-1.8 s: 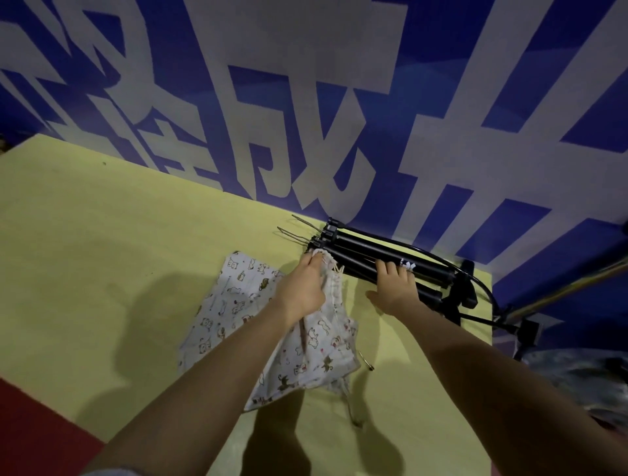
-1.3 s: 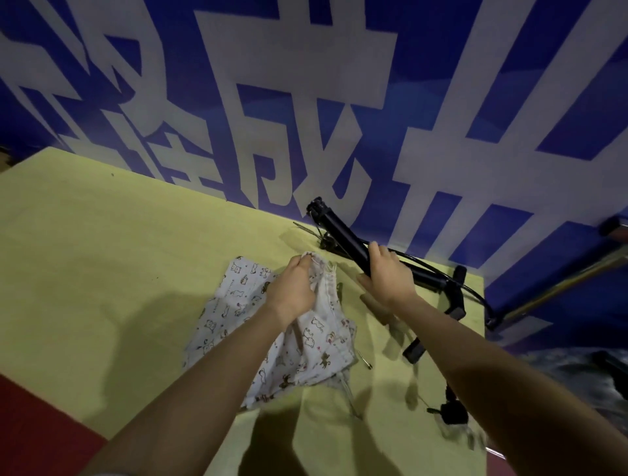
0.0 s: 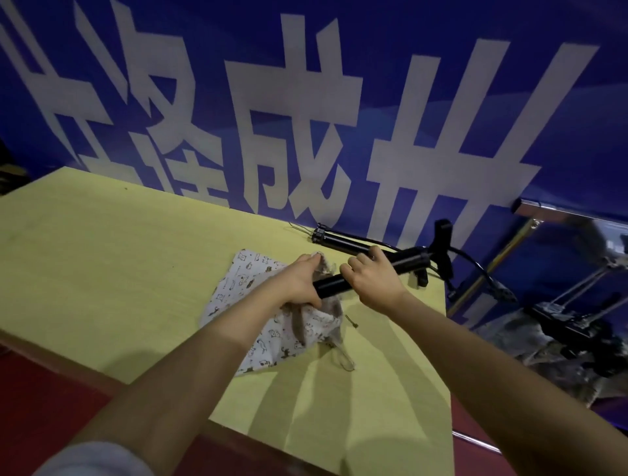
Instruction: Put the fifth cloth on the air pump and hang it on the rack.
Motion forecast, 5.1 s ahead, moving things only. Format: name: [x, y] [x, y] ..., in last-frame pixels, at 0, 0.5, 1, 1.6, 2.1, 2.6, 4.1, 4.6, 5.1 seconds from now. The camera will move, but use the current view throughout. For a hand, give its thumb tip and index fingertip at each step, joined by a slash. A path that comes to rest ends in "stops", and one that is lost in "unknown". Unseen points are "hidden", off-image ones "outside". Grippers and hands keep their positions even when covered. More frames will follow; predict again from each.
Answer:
black hand air pump: [373, 273] [330, 235] [303, 213] [304, 205] [297, 220] [272, 219] [292, 156] [306, 145] [304, 159]
white patterned drawstring cloth bag: [294, 324] [295, 316] [279, 310] [290, 295] [279, 283] [263, 288] [277, 243] [291, 244] [294, 255]
left hand: [325, 304]/[319, 250] [312, 266]/[301, 253] [300, 260]/[288, 242] [298, 251]/[288, 230] [269, 228]/[278, 211] [271, 191]/[258, 180] [295, 151]/[285, 146] [298, 149]/[292, 148] [294, 171]/[279, 159]
right hand: [360, 283]/[351, 273] [335, 264]/[337, 255] [310, 257]/[313, 265] [299, 206]/[302, 194] [285, 232]/[293, 227] [272, 247]/[284, 245] [260, 84]/[277, 111] [296, 43]/[316, 94] [305, 42]/[322, 81]

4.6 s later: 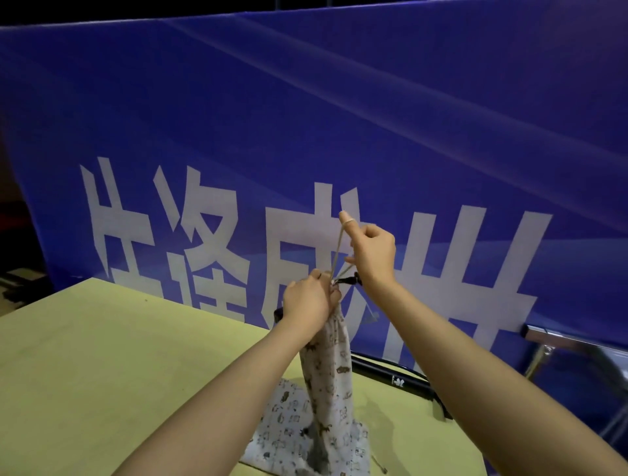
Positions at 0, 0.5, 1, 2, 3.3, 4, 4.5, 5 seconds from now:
black hand air pump: [343, 282] [341, 292] [350, 289] [514, 407] outside outside outside outside
white patterned drawstring cloth bag: [329, 371] [331, 383] [333, 380] [491, 453] outside outside outside outside
left hand: [333, 282]/[326, 280] [327, 299]/[313, 287] [335, 293]/[320, 286] [539, 332]/[462, 307] outside outside outside outside
right hand: [341, 215]/[353, 246] [348, 215]/[360, 240] [349, 212]/[360, 246] [583, 215]/outside outside outside outside outside

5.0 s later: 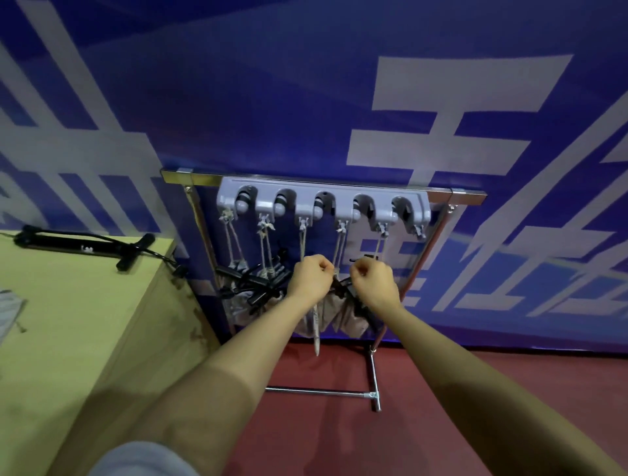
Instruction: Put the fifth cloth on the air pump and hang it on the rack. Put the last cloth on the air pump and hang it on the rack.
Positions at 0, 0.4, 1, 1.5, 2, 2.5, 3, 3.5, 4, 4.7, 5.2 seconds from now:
white patterned drawstring cloth bag: [8, 312] [8, 312] [8, 312] [8, 312] outside outside outside outside outside outside outside
left hand: [329, 268]/[337, 273] [186, 297]/[190, 304] [24, 291]/[44, 290] outside outside outside outside outside outside outside outside
right hand: [357, 268]/[353, 278] [220, 290]/[216, 296] [79, 282]/[75, 290] [20, 280]/[20, 287] [31, 303]/[15, 298] outside outside [27, 325]/[26, 313] [11, 307]/[10, 311] outside [58, 250]/[70, 222]

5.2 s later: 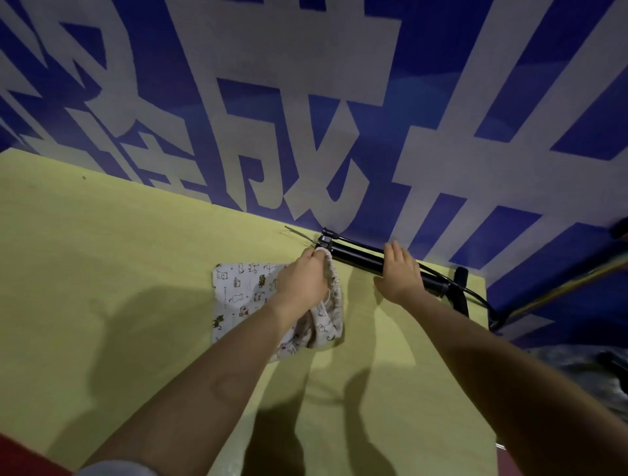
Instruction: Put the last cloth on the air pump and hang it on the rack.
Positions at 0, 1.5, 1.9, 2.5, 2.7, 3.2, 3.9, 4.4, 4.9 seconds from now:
black hand air pump: [388, 267] [410, 319] [396, 312] [372, 235] [362, 233] [320, 166] [329, 200] [321, 243] [317, 272]
white patterned drawstring cloth bag: [275, 306] [263, 344] [251, 354] [263, 347] [255, 325] [283, 337] [289, 355] [304, 366] [301, 376]
left hand: [317, 274]/[321, 251] [301, 312]/[314, 254] [285, 313]/[293, 246] [318, 277]/[310, 255] [312, 267]/[304, 249] [304, 259]/[288, 243] [307, 292]/[301, 247] [294, 274]/[301, 238] [318, 258]/[306, 230]
right hand: [378, 275]/[387, 240] [390, 332]/[389, 308] [372, 318]/[360, 297] [348, 268]/[326, 243] [339, 274]/[335, 256] [315, 296]/[322, 297] [306, 238]/[322, 208] [313, 283]/[321, 257] [320, 298]/[330, 266]

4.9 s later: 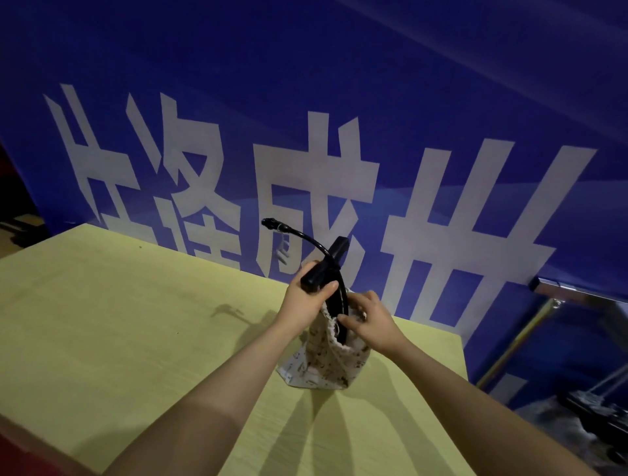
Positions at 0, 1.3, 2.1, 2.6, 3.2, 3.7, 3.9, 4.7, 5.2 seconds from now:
black hand air pump: [334, 294] [320, 261] [324, 267] [338, 263] [317, 277] [302, 269] [300, 277] [467, 339] outside
white patterned drawstring cloth bag: [326, 351] [322, 340] [380, 354] [362, 369] [377, 374] [362, 361] [372, 373] outside outside
left hand: [336, 279]/[328, 265] [323, 265]/[318, 240] [329, 275]/[329, 254] [360, 271]/[357, 275] [353, 282]/[351, 274] [343, 257]/[337, 254] [339, 266]/[335, 259] [528, 327]/[495, 293] outside
right hand: [335, 312]/[341, 296] [356, 262]/[355, 249] [353, 211]/[343, 230] [364, 202]/[356, 225] [353, 198]/[371, 210] [376, 176]/[381, 206] [372, 175]/[382, 206] [607, 239]/[626, 282] outside

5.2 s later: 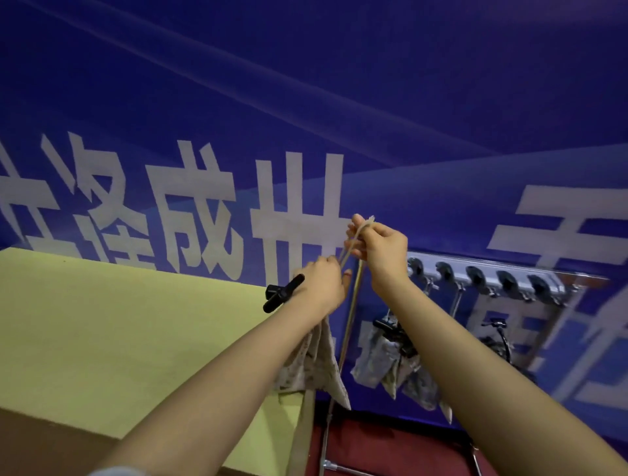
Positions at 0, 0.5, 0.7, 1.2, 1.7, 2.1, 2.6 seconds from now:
black hand air pump: [289, 292] [398, 339] [418, 364] [525, 443] outside [585, 373] [573, 350]
white patterned drawstring cloth bag: [312, 358] [421, 407] [428, 419] [506, 464] [619, 447] [594, 400] [565, 364]
left hand: [348, 265]/[330, 264] [398, 290]/[395, 283] [425, 317]/[424, 317] [494, 363]/[499, 367] [576, 360]/[587, 367] [567, 319]/[576, 325] [545, 304]/[546, 312]
right hand: [357, 218]/[348, 223] [402, 265]/[394, 265] [437, 297]/[430, 302] [512, 347]/[528, 358] [589, 346]/[611, 358] [586, 314]/[588, 319] [567, 304]/[572, 305]

